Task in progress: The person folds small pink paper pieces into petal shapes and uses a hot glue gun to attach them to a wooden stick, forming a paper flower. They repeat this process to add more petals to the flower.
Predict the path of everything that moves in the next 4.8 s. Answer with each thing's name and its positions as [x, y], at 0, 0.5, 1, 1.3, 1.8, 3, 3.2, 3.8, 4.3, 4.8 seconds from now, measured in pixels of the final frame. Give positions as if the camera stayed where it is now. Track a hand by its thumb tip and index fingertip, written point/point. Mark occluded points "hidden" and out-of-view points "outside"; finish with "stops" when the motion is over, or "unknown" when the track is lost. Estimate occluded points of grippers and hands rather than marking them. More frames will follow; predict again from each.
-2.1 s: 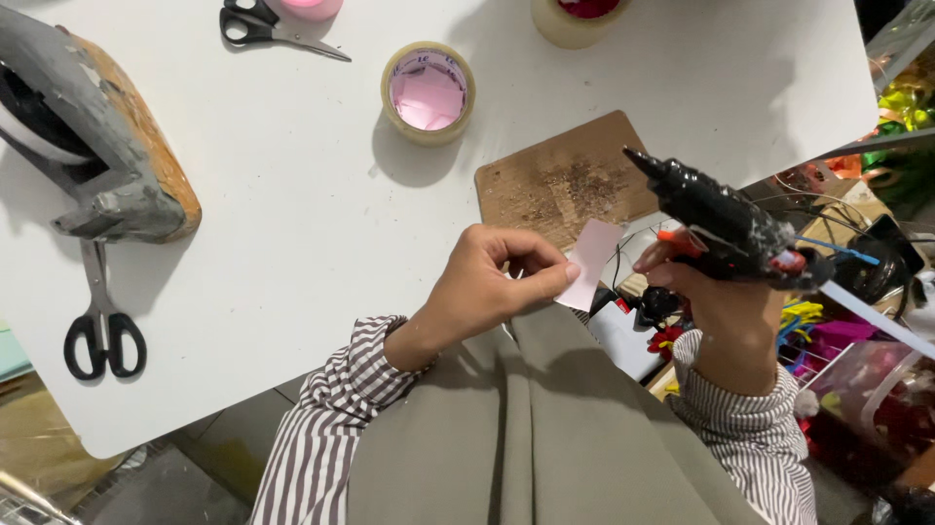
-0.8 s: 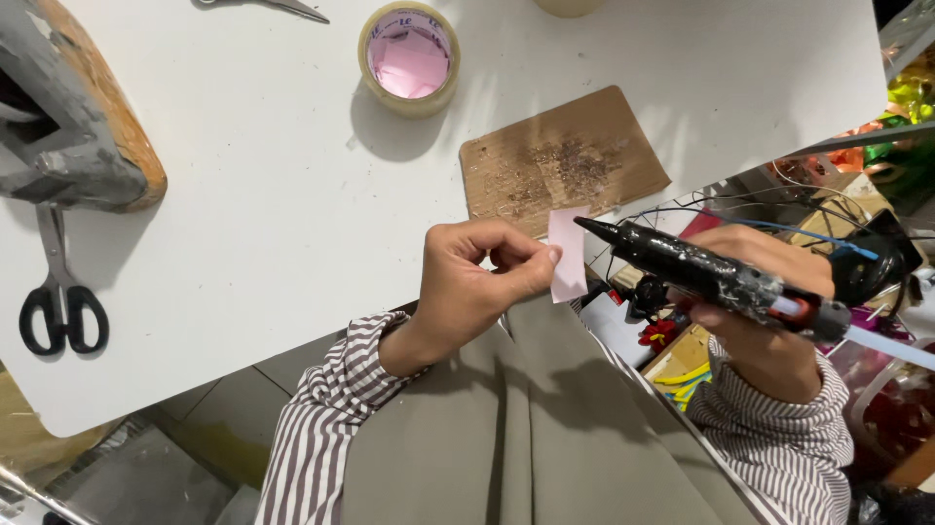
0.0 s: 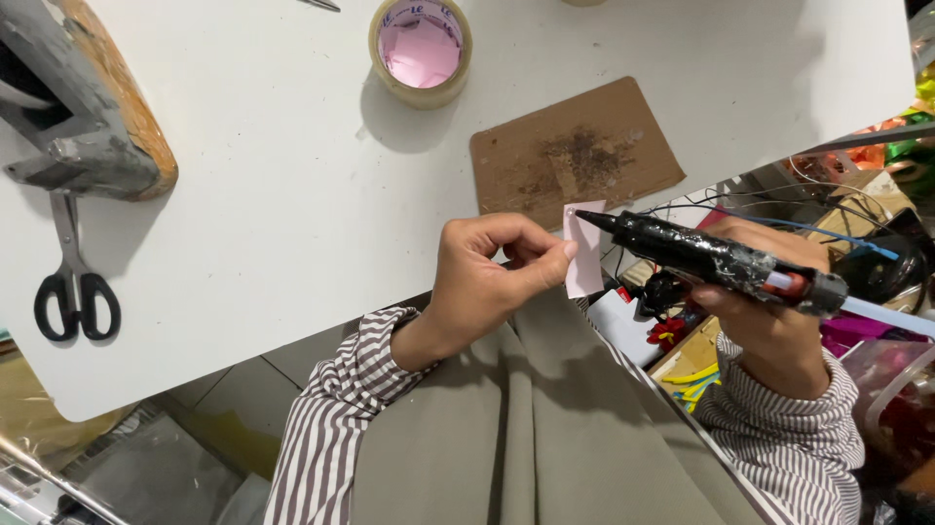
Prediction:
small pink paper piece: [584, 249] [580, 236] [570, 218] [573, 218] [546, 214] [521, 331] [519, 344] [525, 373] [528, 341] [528, 328]
black hot glue gun: [713, 262] [738, 268] [713, 287] [706, 290] [668, 192] [594, 175] stops
left hand: [573, 248]/[559, 269] [566, 239]/[558, 253] [556, 222]/[553, 233] [560, 221]/[554, 235] [532, 215]/[529, 230] [514, 314]/[511, 316] [514, 327]/[531, 317] [524, 336]/[540, 337] [525, 322]/[537, 325] [526, 319]/[530, 321]
right hand: [694, 290]/[691, 271] [731, 306]/[711, 275] [708, 329]/[703, 309] [696, 329]/[708, 313] [671, 205]/[664, 211] [538, 289]/[531, 282] [534, 304]/[522, 304] [554, 333]/[534, 334] [531, 329]/[537, 311] [528, 315]/[535, 302]

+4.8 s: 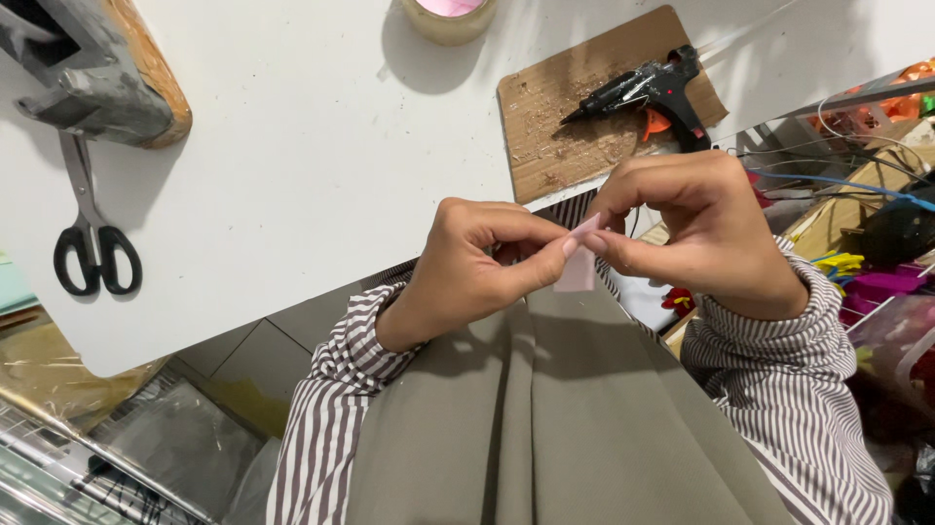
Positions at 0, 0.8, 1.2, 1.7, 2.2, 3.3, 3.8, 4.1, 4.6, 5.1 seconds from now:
small pink paper piece: [580, 258] [560, 206] [569, 208] [573, 184] [568, 191] [558, 203] [569, 182] [525, 166] [523, 173] [573, 178]
black hot glue gun: [650, 90] [650, 90] [650, 90] [650, 90] [650, 90] [650, 90] [650, 90] [650, 90] [650, 132] [737, 225]
left hand: [578, 247]/[581, 251] [552, 205]/[531, 257] [562, 216]/[562, 242] [591, 256]/[578, 211] [579, 223]/[572, 209] [548, 196]/[549, 191] [563, 212]/[565, 184] [511, 183]/[520, 171] [514, 183]/[519, 171] [563, 184]/[570, 179]
right hand: [581, 242]/[586, 230] [667, 227]/[657, 226] [596, 228]/[603, 229] [606, 220]/[624, 213] [586, 228]/[599, 194] [665, 249]/[597, 191] [584, 217]/[583, 216] [670, 119]/[702, 80] [655, 156]/[686, 132] [715, 236]/[719, 218]

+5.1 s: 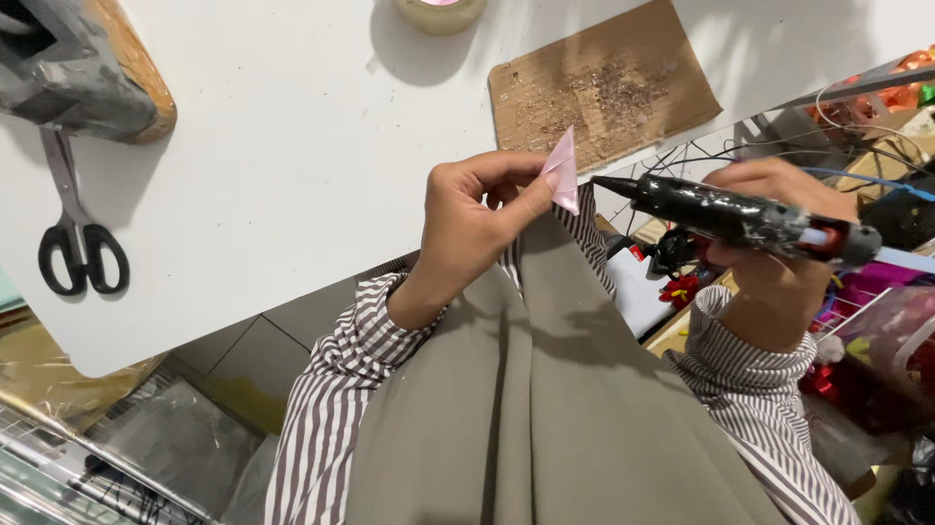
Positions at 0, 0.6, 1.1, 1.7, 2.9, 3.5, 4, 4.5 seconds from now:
small pink paper piece: [564, 172] [573, 178] [567, 172] [557, 171] [566, 243] [562, 245] [561, 248] [573, 239]
black hot glue gun: [730, 219] [714, 197] [712, 220] [722, 160] [635, 83] stops
left hand: [554, 178]/[561, 172] [565, 185]/[571, 174] [559, 179]/[565, 170] [549, 178]/[555, 169] [566, 217]/[569, 237] [562, 216]/[568, 231] [573, 219]/[572, 246] [567, 234]/[572, 243]
right hand: [709, 230]/[713, 211] [690, 220]/[702, 211] [688, 243]/[697, 219] [703, 182]/[718, 154] [569, 202]/[582, 209] [571, 211]/[571, 217] [566, 218]/[580, 216] [582, 220]/[598, 208]

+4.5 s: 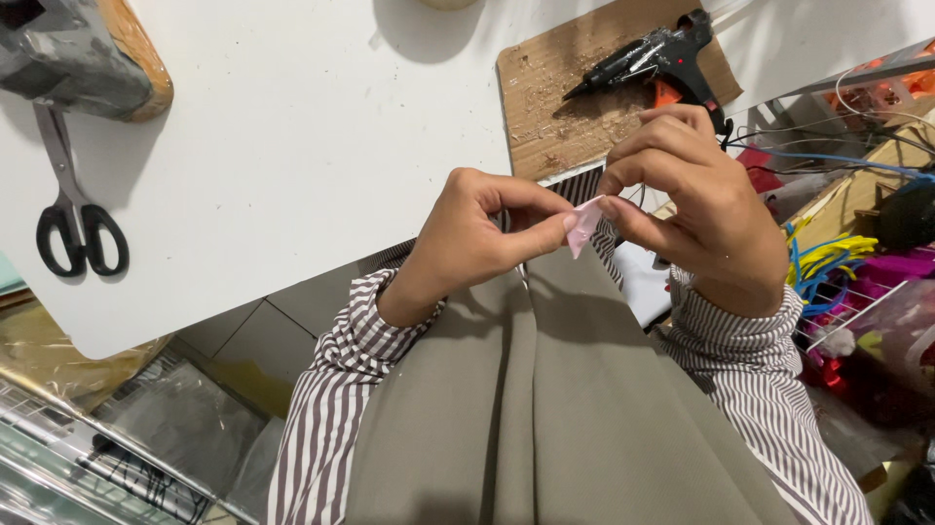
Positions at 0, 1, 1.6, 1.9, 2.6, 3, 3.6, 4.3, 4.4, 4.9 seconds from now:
small pink paper piece: [584, 225] [561, 169] [569, 172] [572, 165] [573, 208] [568, 204] [568, 199] [565, 187] [568, 191] [585, 183]
left hand: [578, 219]/[583, 228] [545, 169]/[556, 168] [570, 191]/[574, 181] [573, 199]/[574, 180] [559, 225]/[568, 222] [570, 223]/[556, 230] [566, 217]/[556, 226] [561, 206]/[560, 201] [559, 203]/[560, 203] [517, 183]/[475, 89]
right hand: [594, 204]/[611, 192] [577, 191]/[580, 209] [571, 199]/[588, 192] [576, 182]/[616, 169] [607, 194]/[581, 188] [581, 181]/[583, 180] [599, 171]/[579, 157] [587, 179]/[588, 180] [588, 189]/[585, 178] [609, 175]/[609, 175]

